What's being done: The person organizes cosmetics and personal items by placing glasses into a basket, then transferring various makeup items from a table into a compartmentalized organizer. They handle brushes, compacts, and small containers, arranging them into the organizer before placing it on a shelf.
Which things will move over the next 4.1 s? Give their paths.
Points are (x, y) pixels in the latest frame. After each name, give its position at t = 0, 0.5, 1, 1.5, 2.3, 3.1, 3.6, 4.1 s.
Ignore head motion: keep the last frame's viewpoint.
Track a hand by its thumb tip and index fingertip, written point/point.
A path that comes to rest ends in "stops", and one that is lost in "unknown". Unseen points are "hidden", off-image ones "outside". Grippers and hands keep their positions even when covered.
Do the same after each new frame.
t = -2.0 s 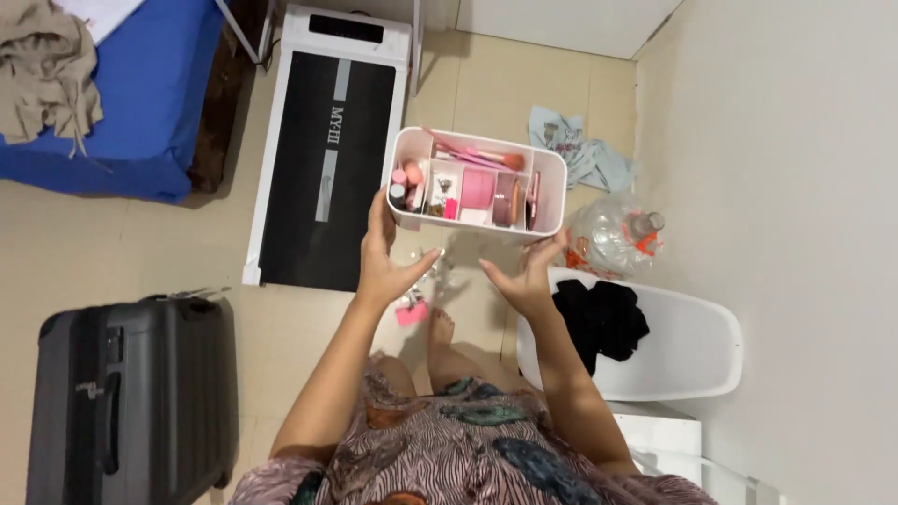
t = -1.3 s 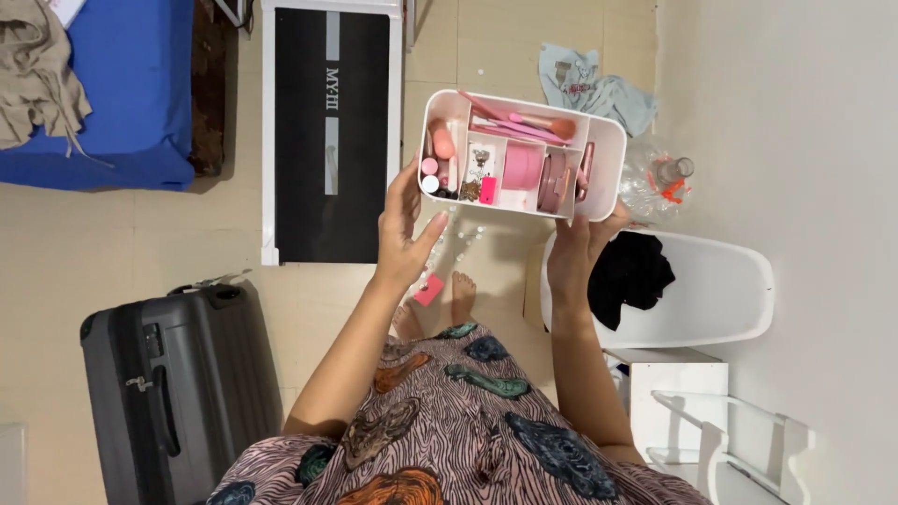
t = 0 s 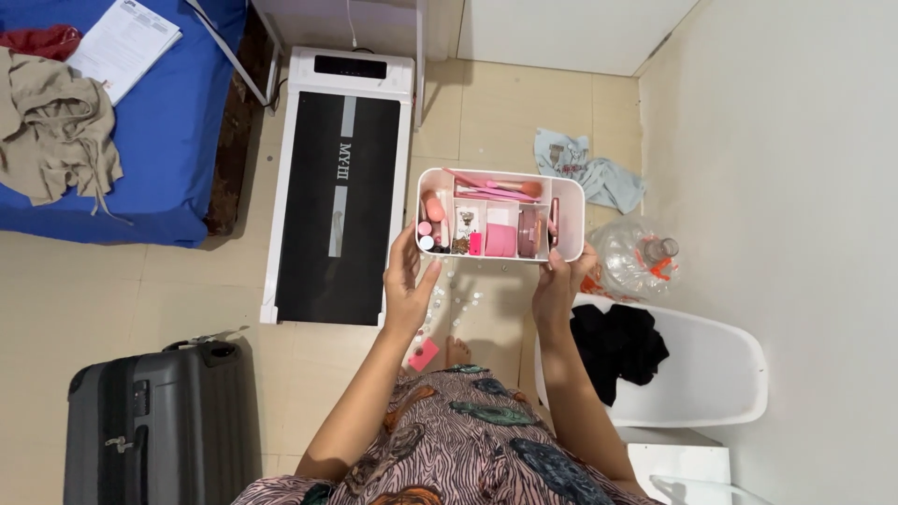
white compartment makeup organizer: (500, 216) (466, 194) (378, 101) (255, 5) outside outside outside outside
left hand: (442, 263)/(415, 224) (417, 233)/(387, 207) (303, 109)/(284, 95) outside outside outside outside outside
right hand: (552, 247)/(574, 237) (516, 212)/(537, 193) (419, 112)/(442, 87) outside outside outside outside outside

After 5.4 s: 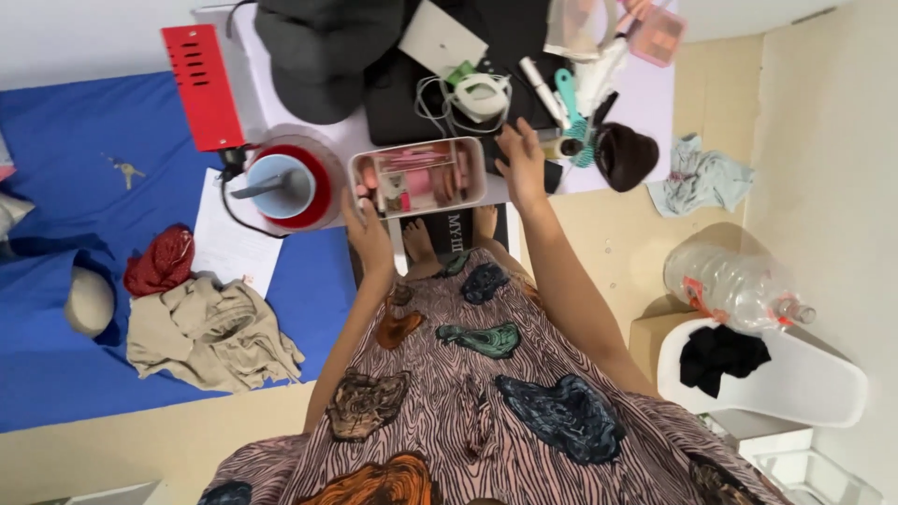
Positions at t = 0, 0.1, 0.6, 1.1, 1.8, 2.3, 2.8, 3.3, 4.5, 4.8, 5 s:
white compartment makeup organizer: (418, 178) (417, 177) (436, 173) stops
crumpled white tissue: (598, 76) (598, 76) (598, 76) (613, 71) (701, 76) (756, 47) stops
translucent zip pouch: (577, 25) (577, 25) (577, 25) (577, 25) (577, 25) (577, 25) (577, 25) (577, 29) (575, 20) (574, 24) (601, 30)
thin metal headband: hidden hidden hidden outside outside outside outside outside (542, 48) (531, 56) (560, 24)
left hand: (364, 198)/(346, 187) (378, 203)/(348, 190) (602, 195)/(604, 188) (654, 184)/(651, 180) (668, 145)/(665, 156) (618, 87)/(626, 74) (557, 85)/(562, 73) (572, 69)/(570, 69) (534, 96)/(533, 85) (508, 107)/(490, 85) (554, 76)/(559, 59)
right hand: (510, 132)/(519, 121) (515, 158)/(521, 141) (648, 153)/(646, 146) (580, 103)/(604, 66) (658, 130)/(668, 109) (639, 73)/(647, 53) (597, 79)/(594, 62) (583, 72)/(586, 70) (580, 69)/(593, 66) (582, 60)/(579, 70) (612, 51)/(606, 64)

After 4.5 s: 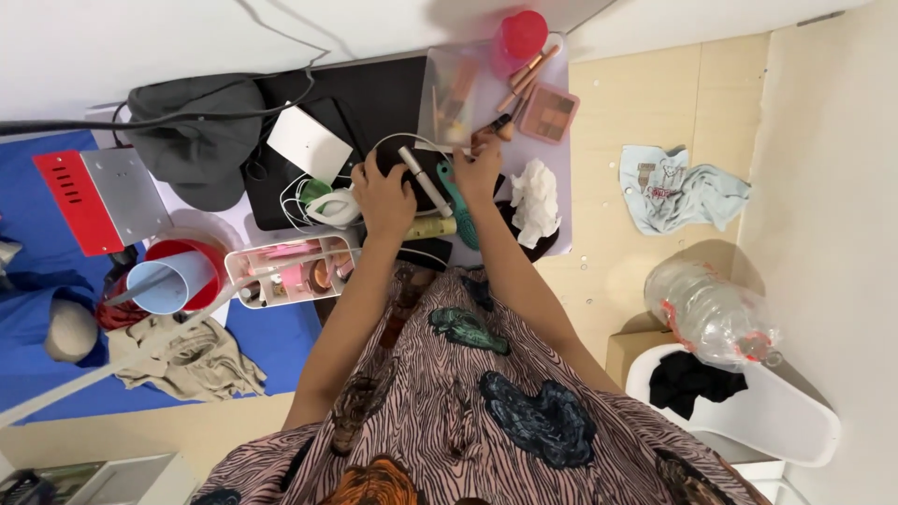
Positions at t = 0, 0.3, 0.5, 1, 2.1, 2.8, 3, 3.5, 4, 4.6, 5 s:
translucent zip pouch: (452, 98) (453, 101) (465, 118) (501, 192) (487, 196) (497, 189) (498, 185) (496, 183) (457, 169) (464, 159) (457, 158)
pink eyeshadow palette: (549, 114) (549, 114) (549, 114) (549, 114) (549, 114) (549, 114) (549, 114) (549, 114) (553, 109) (529, 144) (533, 142)
left hand: (403, 184)/(403, 172) (385, 189)/(366, 167) (408, 174)/(410, 159) (514, 168)/(517, 171) (511, 198)/(477, 171) (490, 199)/(483, 208) (477, 188)/(477, 194) (496, 199)/(494, 205) (464, 184)/(472, 179) (461, 169)/(455, 170) (451, 175)/(455, 174)
right hand: (462, 147)/(481, 139) (467, 135)/(468, 143) (483, 137)/(480, 148) (511, 169)/(526, 164) (501, 195)/(497, 200) (496, 199)/(504, 198) (508, 198)/(514, 195) (501, 177)/(504, 180) (537, 144)/(551, 115) (514, 161)/(515, 150) (503, 134)/(495, 128)

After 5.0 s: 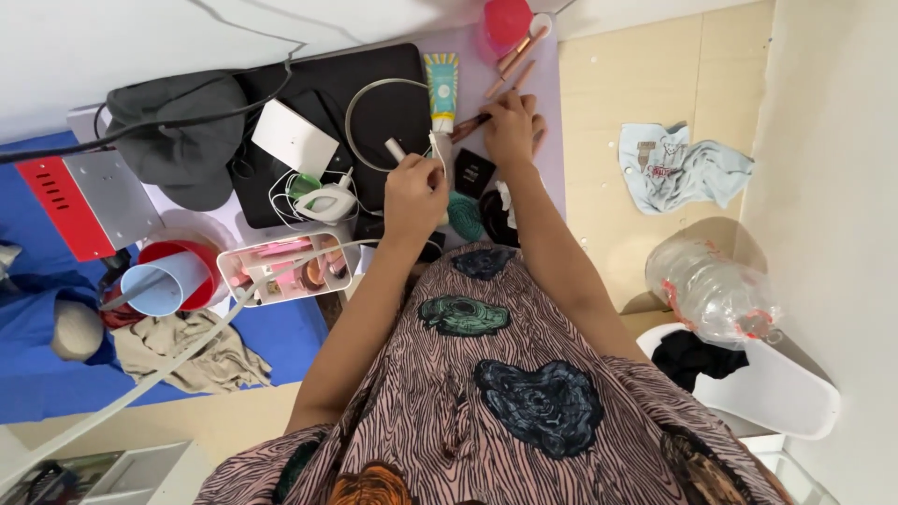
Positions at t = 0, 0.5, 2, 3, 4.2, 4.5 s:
translucent zip pouch: (441, 151) (442, 142) (448, 141) (471, 127) (462, 121) (461, 116)
slim rose-gold makeup brush: (519, 80) (519, 80) (502, 95) (492, 162) (481, 144) hidden
left hand: (436, 168)/(440, 167) (451, 154)/(447, 152) (451, 172)/(454, 175) (473, 154)/(473, 160) (464, 145)/(467, 129) (453, 135)/(458, 114)
right hand: (492, 121)/(484, 115) (499, 136)/(509, 122) (487, 117)/(508, 114) (510, 174)/(509, 166) (473, 142)/(473, 132) (471, 107)/(468, 106)

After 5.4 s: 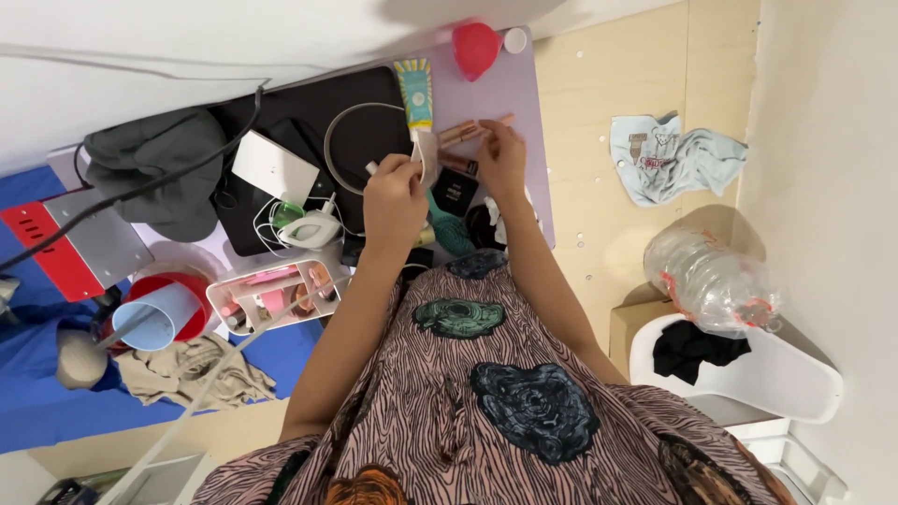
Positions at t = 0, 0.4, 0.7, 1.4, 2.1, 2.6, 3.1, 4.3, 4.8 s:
translucent zip pouch: (424, 153) (408, 164) (414, 177) (438, 292) (363, 317) (375, 319) (351, 286) (348, 216) (348, 216)
white cosmetic tube: (373, 170) (373, 170) (373, 170) (373, 170) (373, 170) (373, 170) (373, 170) (417, 240) (399, 205)
left hand: (411, 167)/(421, 171) (382, 184)/(396, 189) (426, 211)/(412, 213) (394, 336)/(402, 333) (328, 369)/(319, 362) (337, 371)/(338, 367) (311, 339)/(318, 340) (446, 232)/(443, 228) (420, 204)/(427, 216)
right hand: (486, 142)/(480, 122) (481, 165)/(473, 153) (464, 188)/(455, 178) (430, 310)/(422, 300) (335, 356)/(337, 352) (342, 357)/(346, 355) (419, 282)/(415, 283) (436, 282)/(441, 273) (461, 165)/(465, 131)

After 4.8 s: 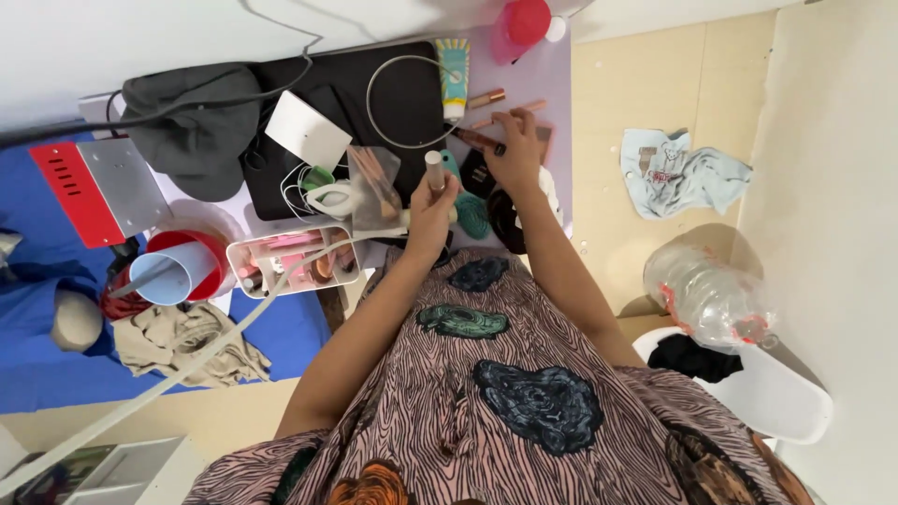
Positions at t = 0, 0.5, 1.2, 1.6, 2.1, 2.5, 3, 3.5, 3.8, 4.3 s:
white cosmetic tube: (435, 171) (438, 165) (432, 167) (441, 168) (439, 254) (362, 302) (231, 316) (229, 325) (287, 318) (249, 314)
brown lip gloss with black cap: (478, 140) (469, 138) (472, 114) (488, 139) (479, 220) (432, 293) (357, 286) (360, 280) (359, 265) (348, 261)
slim peach makeup pencil: (514, 112) (499, 92) (485, 92) (478, 127) (461, 207) (423, 282) (351, 286) (356, 281) (353, 266) (341, 260)
left hand: (453, 174)/(457, 188) (455, 172)/(459, 185) (450, 173)/(455, 187) (461, 178)/(464, 188) (449, 270)/(458, 258) (371, 317)/(370, 301) (247, 312)/(241, 311) (242, 312)/(239, 309) (308, 311)/(303, 304) (264, 304)/(263, 297)
right hand: (488, 148)/(496, 114) (481, 153)/(487, 134) (479, 137)/(492, 119) (484, 151)/(495, 142) (469, 241)/(464, 246) (420, 308)/(417, 308) (350, 305)/(351, 308) (350, 299)/(354, 303) (351, 283)/(355, 293) (340, 276)/(343, 286)

